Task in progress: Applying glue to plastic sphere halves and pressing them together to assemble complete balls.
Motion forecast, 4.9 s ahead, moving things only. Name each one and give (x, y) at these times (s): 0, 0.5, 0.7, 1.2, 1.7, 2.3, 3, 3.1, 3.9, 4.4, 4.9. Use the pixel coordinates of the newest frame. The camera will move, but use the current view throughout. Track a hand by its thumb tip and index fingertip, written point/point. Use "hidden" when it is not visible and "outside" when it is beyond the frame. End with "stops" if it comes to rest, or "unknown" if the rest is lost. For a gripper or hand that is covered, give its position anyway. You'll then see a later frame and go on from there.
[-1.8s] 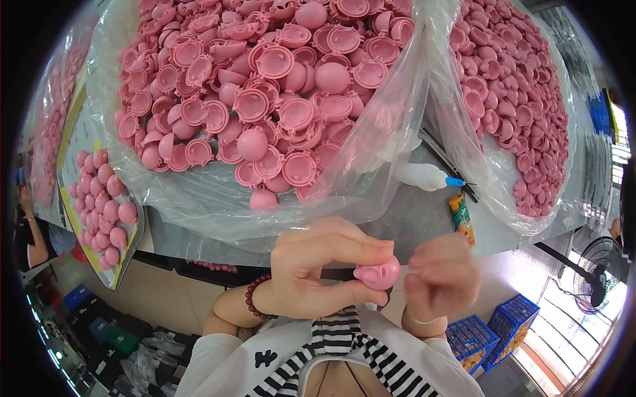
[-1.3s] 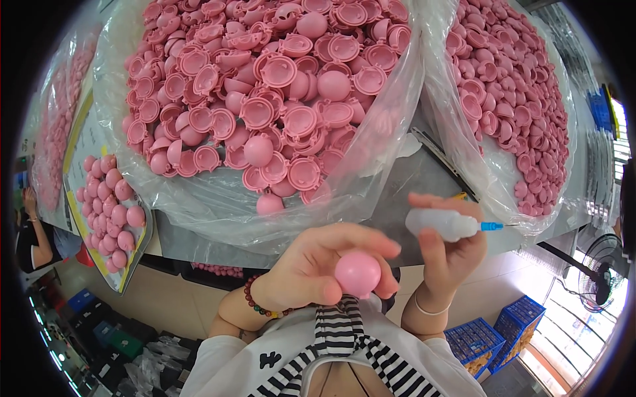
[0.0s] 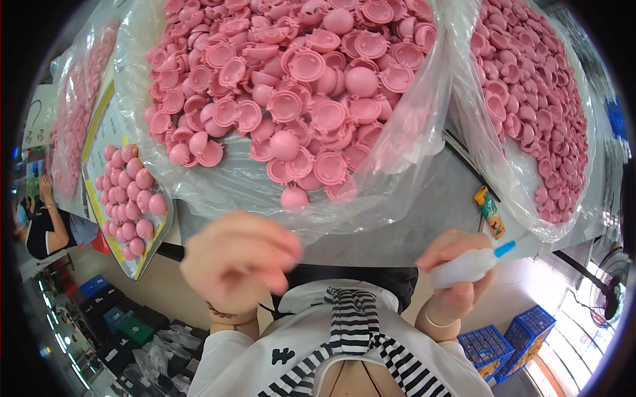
white glue bottle with blue nozzle: (467, 267) (491, 271) (493, 310) (467, 312) (478, 304) (489, 202) (450, 174) stops
pink rimmed sphere half: (290, 248) (392, 269) (396, 262) (395, 254) (395, 258) (388, 267) (391, 273) (393, 277) (388, 255) (396, 251) (401, 256)
small pink plastic shell: hidden hidden hidden hidden hidden hidden hidden hidden (427, 230) (410, 253) (410, 258)
left hand: (296, 272)/(285, 251) (378, 313)/(393, 249) (381, 295)/(400, 234) (377, 276)/(390, 228) (375, 280)/(394, 228) (369, 291)/(386, 251) (377, 304)/(382, 240) (379, 308)/(386, 243) (368, 291)/(382, 227) (387, 269)/(398, 231) (395, 277)/(407, 231)
right hand: (458, 295)/(444, 251) (481, 292)/(491, 226) (473, 373)/(488, 284) (450, 378)/(454, 278) (460, 376)/(469, 269) (484, 207)/(508, 184) (533, 160)/(538, 144) (538, 164)/(543, 152) (432, 249)/(438, 236) (409, 254)/(423, 232) (412, 258)/(422, 242)

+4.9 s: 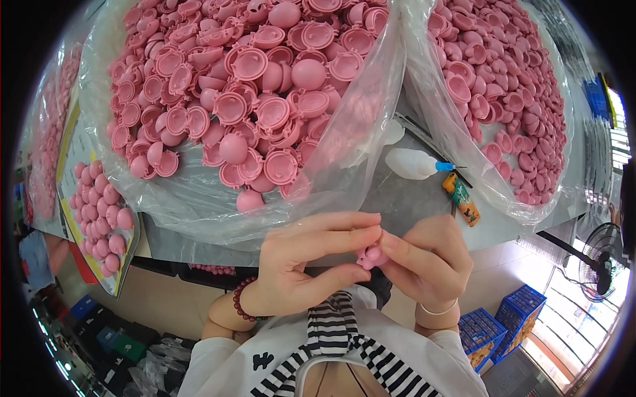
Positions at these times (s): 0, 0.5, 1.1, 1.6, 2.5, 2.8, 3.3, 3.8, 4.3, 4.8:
white glue bottle with blue nozzle: (413, 164) (413, 164) (413, 164) (434, 222) (444, 255) (445, 268) (451, 324) (447, 320) (449, 308) (450, 207)
pink rimmed sphere half: (367, 255) (363, 264) (328, 282) (318, 300) hidden hidden hidden hidden hidden hidden
pink rimmed sphere half: (166, 164) (166, 164) (166, 164) (166, 164) (184, 222) (349, 267) (364, 254) (362, 256) (361, 261) (366, 257)
left hand: (363, 277)/(370, 228) (371, 286)/(373, 244) (283, 297)/(359, 255) (304, 321)/(333, 295) (206, 217)/(183, 231) (355, 294)/(357, 279) (342, 277)/(361, 220) (341, 280)/(357, 225) (344, 284)/(356, 234) (347, 277)/(357, 257)
right hand: (381, 255)/(388, 239) (371, 271)/(383, 265) (418, 190)/(460, 152) (418, 231)/(434, 202) (449, 279)/(436, 230) (464, 288)/(447, 231) (435, 383)/(439, 291) (433, 382)/(434, 286) (436, 374)/(440, 269) (431, 217)/(462, 182)

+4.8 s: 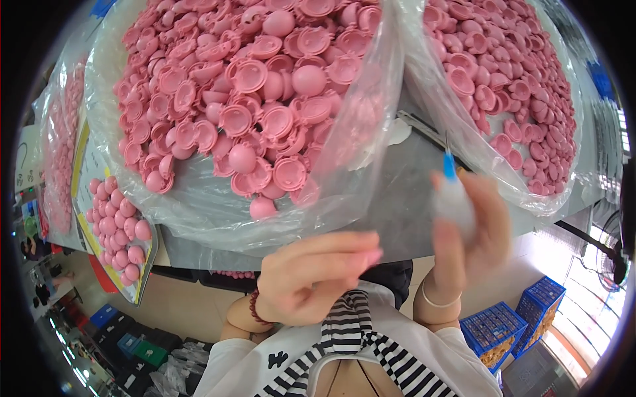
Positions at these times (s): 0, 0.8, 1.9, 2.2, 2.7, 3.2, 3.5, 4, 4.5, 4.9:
white glue bottle with blue nozzle: (454, 203) (408, 174) (408, 174) (408, 174) (408, 174) (408, 174) (408, 174) (407, 172) (441, 233) (454, 238)
pink rimmed sphere half: (372, 258) (376, 261) (367, 271) (367, 261) (378, 270) (368, 267) (364, 273) (340, 288) (293, 319) hidden
small pink plastic shell: hidden hidden (413, 219) (417, 239) (393, 273) (379, 271) (374, 276) hidden hidden hidden
left hand: (356, 277)/(362, 258) (360, 284)/(370, 223) (351, 282)/(372, 230) (362, 288)/(363, 235) (376, 283)/(381, 244) (380, 308)/(380, 245) (374, 311)/(378, 255) (306, 312)/(373, 266) (286, 367)/(327, 308) (123, 212)/(103, 200)
right hand: (436, 214)/(466, 177) (509, 155)/(505, 142) (414, 246)/(415, 229) (404, 248)/(421, 232) (389, 274)/(399, 266) (384, 280)/(390, 278) (379, 281)/(387, 280) (396, 196)/(428, 154) (431, 249)/(448, 214) (452, 255)/(462, 211)

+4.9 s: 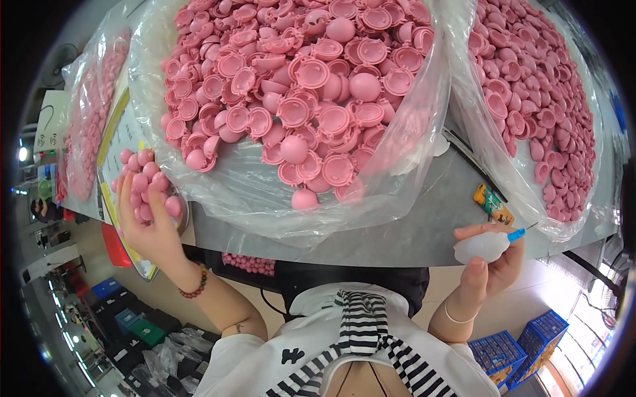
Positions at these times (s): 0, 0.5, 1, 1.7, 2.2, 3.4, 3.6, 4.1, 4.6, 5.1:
white glue bottle with blue nozzle: (483, 247) (475, 259) (455, 274) (461, 272) (488, 311) (477, 301) (495, 235) (448, 182) stops
pink rimmed sphere half: hidden (203, 162) (374, 291) (413, 262) (407, 256) (401, 255) (394, 263) (386, 279) (395, 278) (394, 265)
left hand: (156, 185)/(136, 169) (214, 175)/(202, 164) (364, 287)/(368, 262) (404, 283)/(416, 233) (389, 281)/(405, 225) (392, 274)/(402, 239) (384, 279)/(391, 241) (366, 280)/(386, 246) (380, 314)/(390, 241) (371, 275)/(399, 223)
right hand: (479, 262)/(489, 225) (463, 271)/(480, 239) (462, 295)/(446, 247) (449, 300)/(462, 245) (479, 369)/(488, 284) (470, 365)/(471, 268) (486, 253)/(505, 213) (533, 172)/(541, 146) (531, 169)/(539, 149) (534, 194)/(542, 183)

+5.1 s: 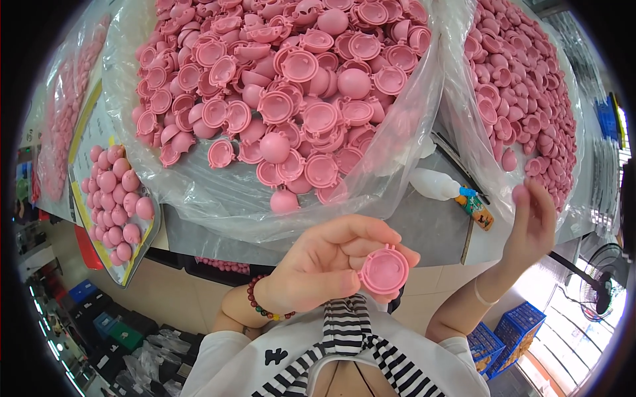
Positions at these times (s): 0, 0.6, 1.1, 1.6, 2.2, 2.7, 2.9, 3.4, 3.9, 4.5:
white glue bottle with blue nozzle: (436, 185) (436, 185) (436, 185) (436, 185) (436, 185) (454, 205) (459, 227) (449, 239) (465, 255) (462, 267)
pink rimmed sphere half: (384, 270) (386, 269) (397, 262) (400, 268) (384, 277) (371, 279) (362, 288) hidden hidden hidden
small pink plastic shell: (519, 195) (421, 230) (409, 265) (407, 271) (389, 280) hidden hidden hidden hidden hidden
pink rimmed sphere half: (221, 154) (221, 154) (221, 154) (221, 154) (221, 154) (221, 154) (221, 154) (221, 154) (270, 225) (391, 265)
left hand: (361, 281)/(387, 227) (368, 291)/(383, 226) (387, 277)/(399, 241) (395, 290)/(404, 243) (386, 309)/(395, 262) (355, 310)/(389, 252) (355, 327)/(377, 289) (124, 187)/(111, 177) (266, 234)/(265, 232) (379, 299)/(386, 240)
right hand: (518, 198)/(526, 188) (428, 246)/(421, 232) (396, 269)/(416, 248) (395, 272)/(414, 258) (390, 284)/(410, 279) (435, 211)/(460, 187) (446, 232)/(461, 206) (428, 249)/(449, 215) (461, 277)/(450, 227) (479, 289)/(457, 231)

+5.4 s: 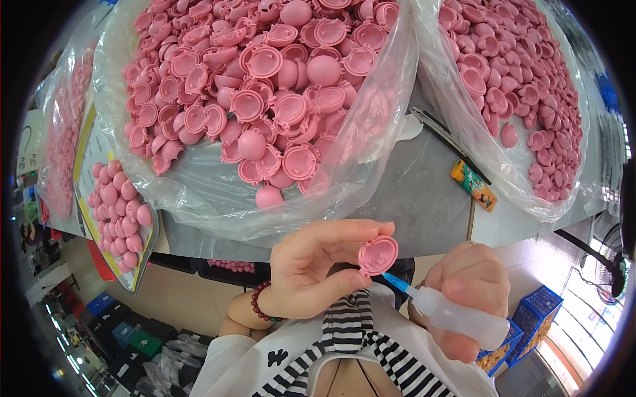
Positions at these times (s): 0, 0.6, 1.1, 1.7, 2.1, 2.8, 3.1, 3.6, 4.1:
white glue bottle with blue nozzle: (458, 317) (459, 302) (433, 161) (427, 161) stops
pink rimmed sphere half: (378, 255) (372, 255) (364, 292) (372, 275) (377, 262) (385, 264) (377, 262) (379, 275) (329, 276)
small pink plastic shell: (509, 135) (509, 135) (509, 135) (508, 153) (503, 220) (399, 264) (384, 267) (385, 278) hidden
left hand: (361, 278)/(371, 227) (367, 277)/(368, 231) (338, 307)/(361, 261) (369, 319)/(373, 249) (368, 302)/(379, 231) (381, 299)/(393, 241) (384, 295)/(386, 233) (385, 295)/(387, 256) (280, 282)/(361, 257)
right hand: (447, 381)/(442, 282) (455, 367)/(447, 261) (434, 181)/(458, 151) (503, 151)/(507, 135) (478, 226)/(504, 197) (389, 276)/(409, 254) (380, 277)/(397, 270) (380, 281)/(395, 278) (426, 187)/(473, 148)

